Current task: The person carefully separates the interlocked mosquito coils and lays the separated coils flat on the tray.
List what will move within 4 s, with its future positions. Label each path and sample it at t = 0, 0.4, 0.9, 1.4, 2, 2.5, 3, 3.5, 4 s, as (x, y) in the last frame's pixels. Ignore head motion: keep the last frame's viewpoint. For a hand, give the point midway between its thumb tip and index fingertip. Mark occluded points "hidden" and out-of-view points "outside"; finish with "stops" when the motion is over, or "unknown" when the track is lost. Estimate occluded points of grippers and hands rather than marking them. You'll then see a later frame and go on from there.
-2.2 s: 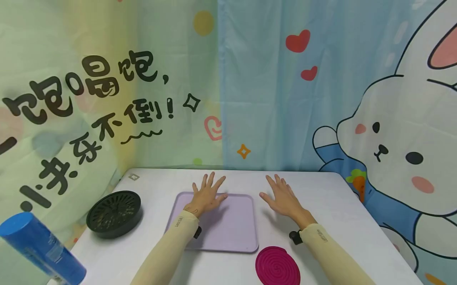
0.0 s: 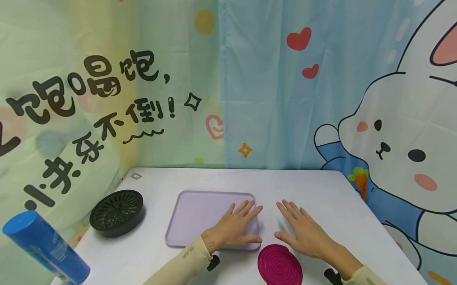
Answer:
left hand: (266, 219) (271, 230) (276, 244) (278, 254) (277, 263) (280, 263) stops
right hand: (280, 216) (282, 225) (282, 241) (283, 253) (284, 260) stops

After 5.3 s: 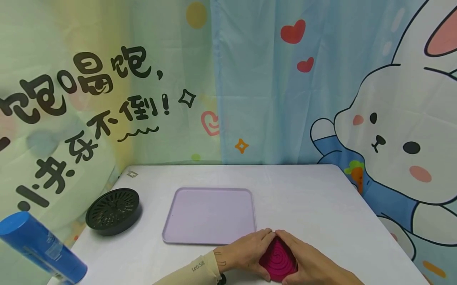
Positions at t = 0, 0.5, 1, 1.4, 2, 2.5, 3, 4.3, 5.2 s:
magenta spiral mosquito coil: (278, 260) (278, 258) (279, 253) (278, 246) (273, 234) (270, 226) (270, 219) (272, 211) (272, 207)
magenta spiral mosquito coil: (278, 260) (278, 258) (279, 253) (278, 246) (273, 234) (270, 226) (270, 219) (272, 211) (272, 207)
left hand: (279, 252) (280, 251) (280, 245) (278, 239) (274, 226) (270, 218) (266, 205) (263, 199) (262, 196)
right hand: (280, 252) (281, 251) (282, 246) (282, 239) (279, 229) (277, 224) (276, 219) (286, 213) (292, 205)

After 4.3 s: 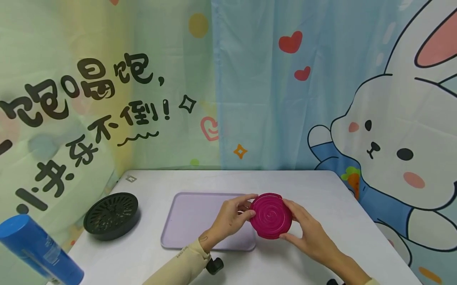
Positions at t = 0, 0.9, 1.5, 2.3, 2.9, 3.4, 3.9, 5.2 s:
magenta spiral mosquito coil: (271, 215) (270, 211) (270, 210) (266, 207) (264, 204) stops
right hand: (285, 217) (290, 209) (290, 209) (288, 210) (290, 210) stops

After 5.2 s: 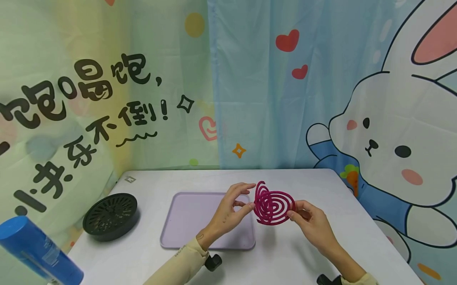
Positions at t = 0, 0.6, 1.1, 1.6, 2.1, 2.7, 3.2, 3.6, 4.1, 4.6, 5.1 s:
magenta spiral mosquito coil: (263, 203) (261, 212) (259, 215) (258, 219) (259, 217) (259, 217) (257, 216) stops
left hand: (260, 193) (259, 198) (258, 200) (259, 203) (257, 206) (254, 207) stops

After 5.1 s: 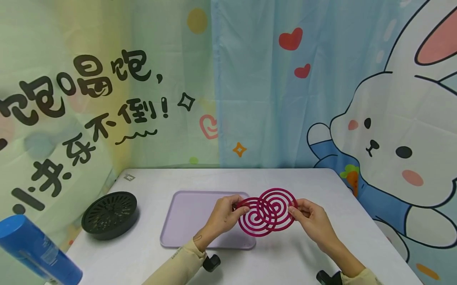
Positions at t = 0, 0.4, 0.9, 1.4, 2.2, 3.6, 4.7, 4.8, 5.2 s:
magenta spiral mosquito coil: (256, 217) (255, 217) (255, 214) (254, 214) (253, 214) (248, 214) (241, 208) (240, 208) (236, 208)
left hand: (253, 207) (252, 208) (251, 206) (251, 206) (249, 206) (246, 205) (237, 202) stops

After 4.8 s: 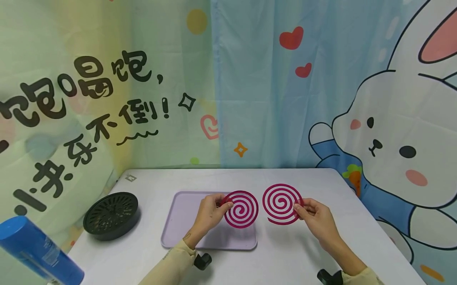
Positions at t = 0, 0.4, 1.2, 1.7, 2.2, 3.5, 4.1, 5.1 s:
magenta spiral mosquito coil: (241, 209) (237, 209) (227, 210) (222, 211) (218, 212) (213, 214) (212, 215) (209, 216)
magenta spiral mosquito coil: (282, 203) (280, 205) (268, 207) (264, 208) (260, 207) (253, 210) stops
left hand: (237, 202) (234, 202) (224, 204) (220, 205) (215, 206) (211, 208) (211, 208) (208, 209)
right hand: (297, 201) (295, 202) (284, 204) (279, 205) (275, 205) (269, 207) stops

